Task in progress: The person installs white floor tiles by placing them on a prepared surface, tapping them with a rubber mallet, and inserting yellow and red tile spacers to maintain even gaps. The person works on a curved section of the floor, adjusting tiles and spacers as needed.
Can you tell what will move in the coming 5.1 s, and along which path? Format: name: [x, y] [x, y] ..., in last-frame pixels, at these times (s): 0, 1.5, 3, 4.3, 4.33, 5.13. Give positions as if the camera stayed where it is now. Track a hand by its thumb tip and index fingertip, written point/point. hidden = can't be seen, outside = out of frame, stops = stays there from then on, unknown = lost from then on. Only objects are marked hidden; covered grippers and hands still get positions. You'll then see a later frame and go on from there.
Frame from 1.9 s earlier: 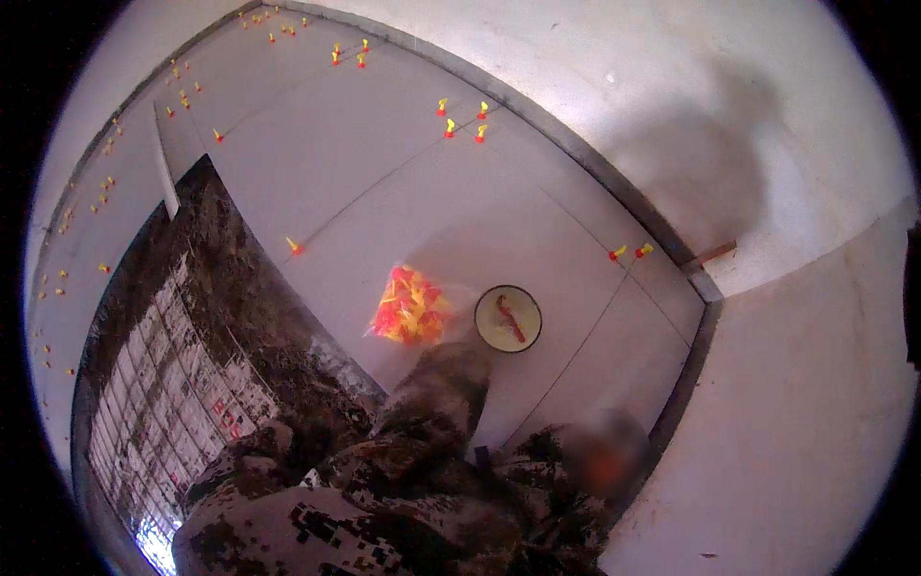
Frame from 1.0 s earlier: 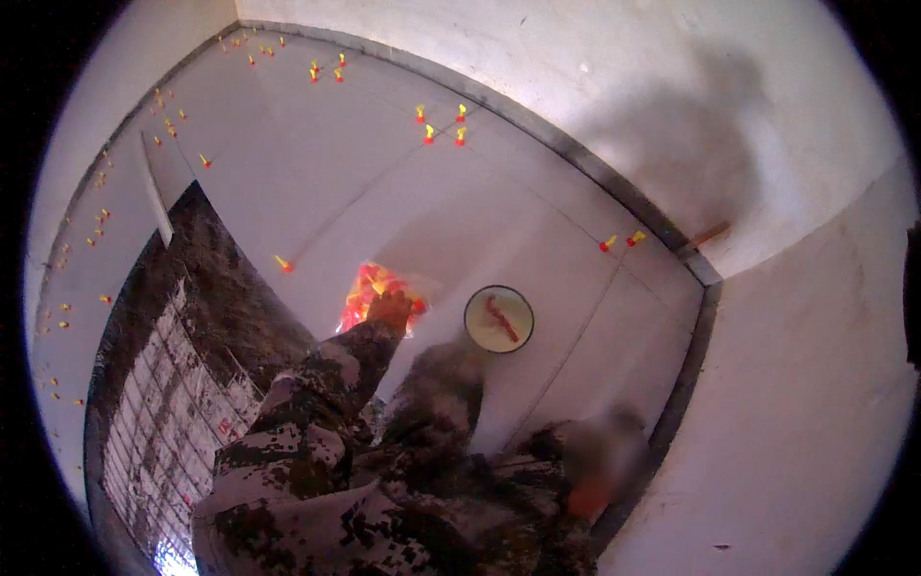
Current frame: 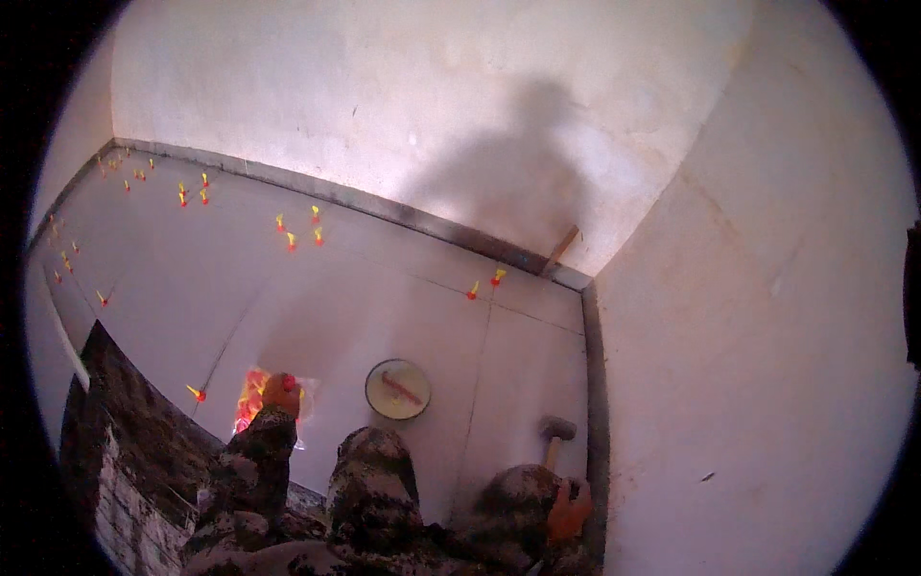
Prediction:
red and yellow tile leveling spacer: [289, 383] [485, 483] [497, 481] [495, 509] [495, 510] [481, 509]
left hand: [294, 385]/[287, 379] [453, 461]/[445, 460] [462, 473]/[453, 461] [466, 464]/[462, 457] [465, 465]/[462, 457] [457, 461]/[454, 459]
right hand: [564, 486]/[569, 485] [491, 483]/[489, 492] [496, 484]/[496, 487] [477, 516]/[489, 515] [479, 516]/[490, 515] [480, 511]/[481, 508]

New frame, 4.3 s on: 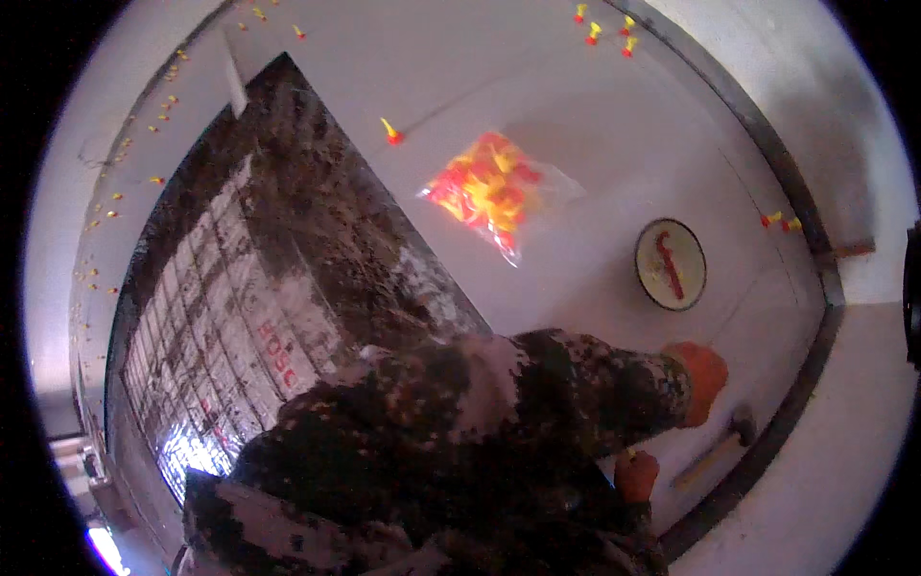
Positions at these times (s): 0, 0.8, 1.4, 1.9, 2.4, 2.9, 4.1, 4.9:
red and yellow tile leveling spacer: [630, 452] [625, 443] [621, 435] [614, 439] stops
left hand: [690, 404]/[688, 390] [698, 398]/[690, 391] [615, 400]/[618, 395] [582, 411]/[588, 406] [589, 411]/[591, 405] [594, 406]/[595, 402] [625, 417]/[619, 410] [634, 420]/[631, 413]
right hand: [612, 447]/[619, 453] [623, 446]/[626, 444] [618, 451]/[620, 441] [604, 454]/[611, 445] [615, 427]/[620, 419] [613, 426]/[618, 419] [639, 413]/[641, 414] [646, 422]/[642, 423]

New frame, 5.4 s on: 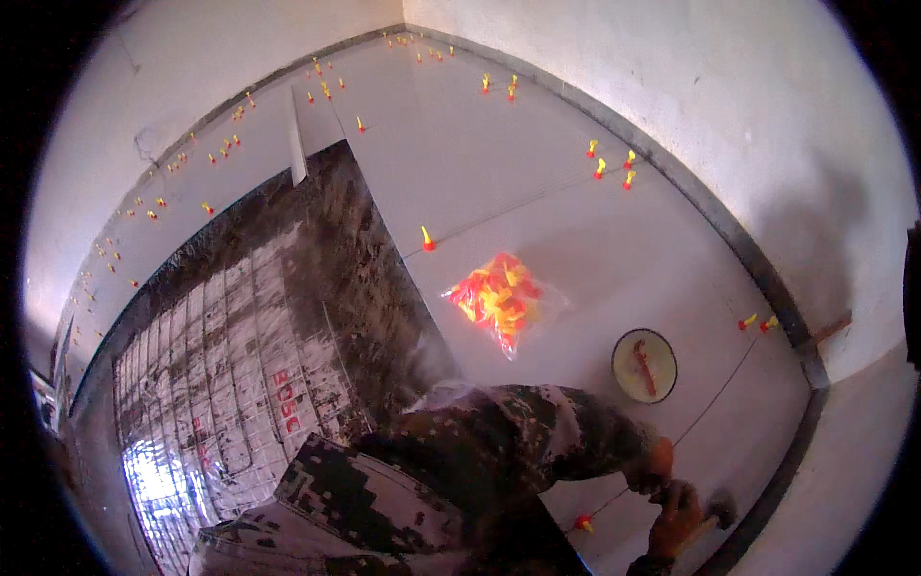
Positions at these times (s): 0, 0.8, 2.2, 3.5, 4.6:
left hand: [634, 492]/[642, 491] [572, 448]/[565, 444] [398, 260]/[398, 258] [412, 382]/[410, 380] [617, 372]/[628, 374]
right hand: [672, 484]/[665, 489] [592, 457]/[589, 457] [617, 525]/[618, 525] [633, 376]/[637, 374] [661, 415]/[661, 416]

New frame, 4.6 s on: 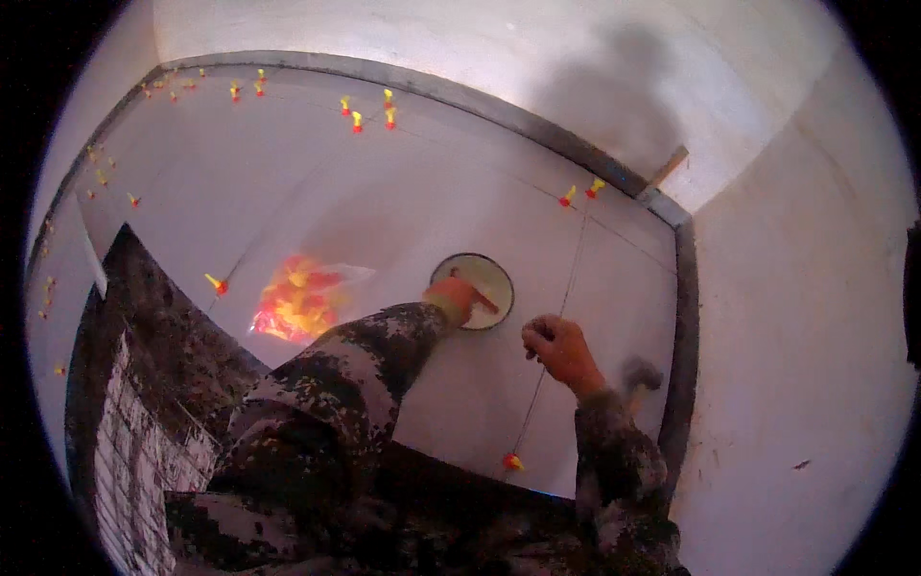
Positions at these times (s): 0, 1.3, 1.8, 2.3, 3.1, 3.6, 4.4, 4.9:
left hand: [462, 307]/[476, 302] [496, 370]/[495, 369] [520, 408]/[520, 401] [518, 418]/[521, 413] [514, 425]/[521, 422] [504, 414]/[511, 409] [494, 395]/[495, 386] [495, 395]/[497, 384]
right hand: [525, 331]/[527, 331] [525, 435]/[524, 427] [545, 427]/[550, 422] [543, 426]/[548, 423] [535, 429]/[540, 423] [525, 432]/[529, 422] [533, 436]/[532, 432] [532, 433]/[534, 427]

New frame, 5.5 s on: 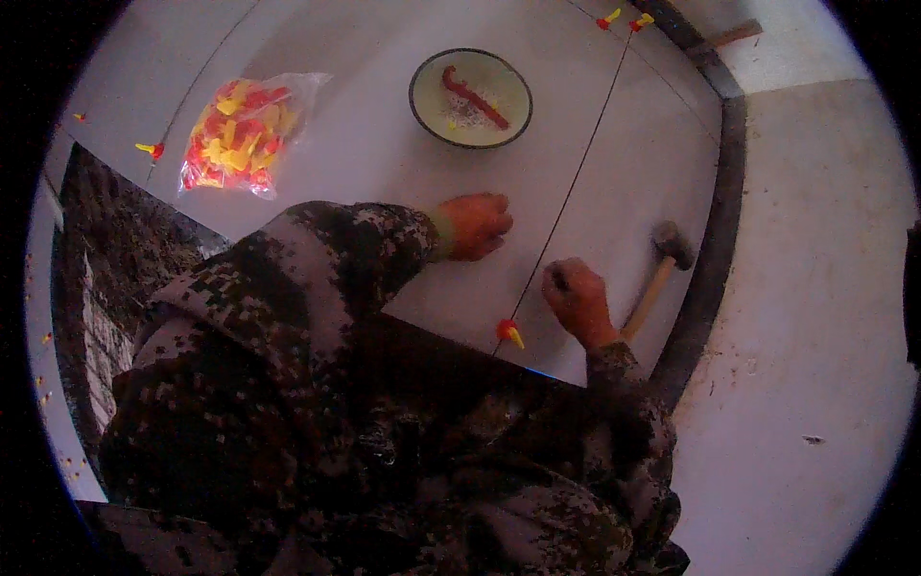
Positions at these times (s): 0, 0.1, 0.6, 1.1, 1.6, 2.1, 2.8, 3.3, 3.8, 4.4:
left hand: [500, 244]/[501, 233] [514, 252]/[513, 246] [560, 266]/[555, 280] [545, 284]/[539, 293] [494, 282]/[470, 274] [482, 276]/[463, 263] [493, 305]/[487, 288] [502, 334]/[514, 326] [510, 328]/[514, 324] [478, 332]/[513, 292]
right hand: [547, 283]/[554, 276] [560, 272]/[566, 266] [572, 273]/[572, 271] [556, 289]/[562, 285] [509, 367]/[513, 358] [501, 351]/[504, 341] [506, 350]/[503, 334] [506, 352]/[503, 337] [508, 352]/[504, 340] [614, 349]/[616, 353]

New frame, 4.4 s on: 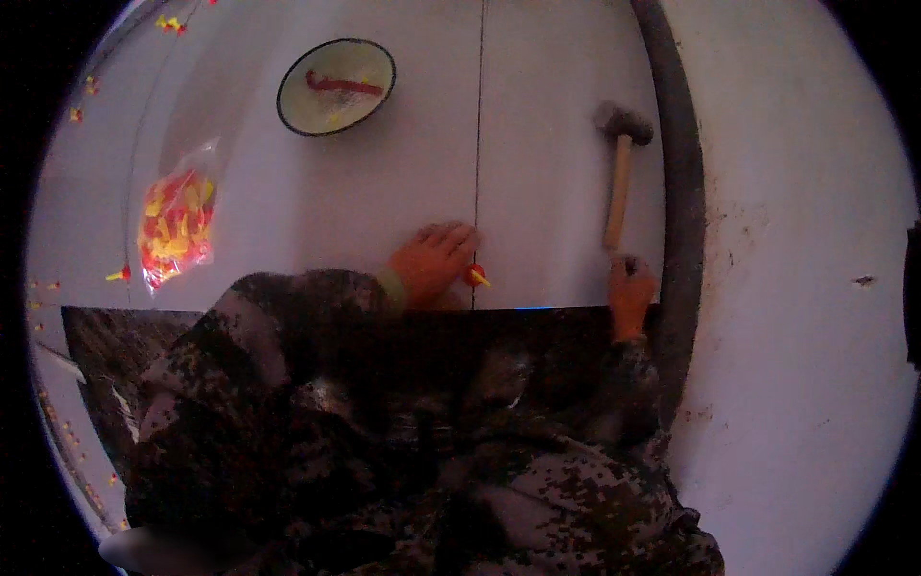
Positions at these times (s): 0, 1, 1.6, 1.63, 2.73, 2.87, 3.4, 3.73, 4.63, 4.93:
rubber mallet with wooden handle: [622, 161] [632, 191] [646, 361] [644, 368] [652, 358] [651, 357] [667, 353] [616, 256] [576, 183] [576, 183]
left hand: [460, 295]/[475, 240] [469, 311]/[466, 252] [470, 314]/[472, 252] [471, 315]/[474, 253] [472, 310]/[473, 252] [470, 313]/[472, 253] [475, 316]/[474, 259] [467, 318]/[477, 259] [470, 301]/[481, 255] [469, 285]/[482, 262]
right hand: [616, 257]/[621, 261] [619, 234]/[622, 243] [670, 379]/[673, 368] [667, 385]/[669, 374] [678, 366]/[652, 358] [679, 362]/[658, 353] [691, 371]/[685, 353] [643, 298]/[647, 288] [522, 284]/[527, 258] [495, 298]/[494, 269]

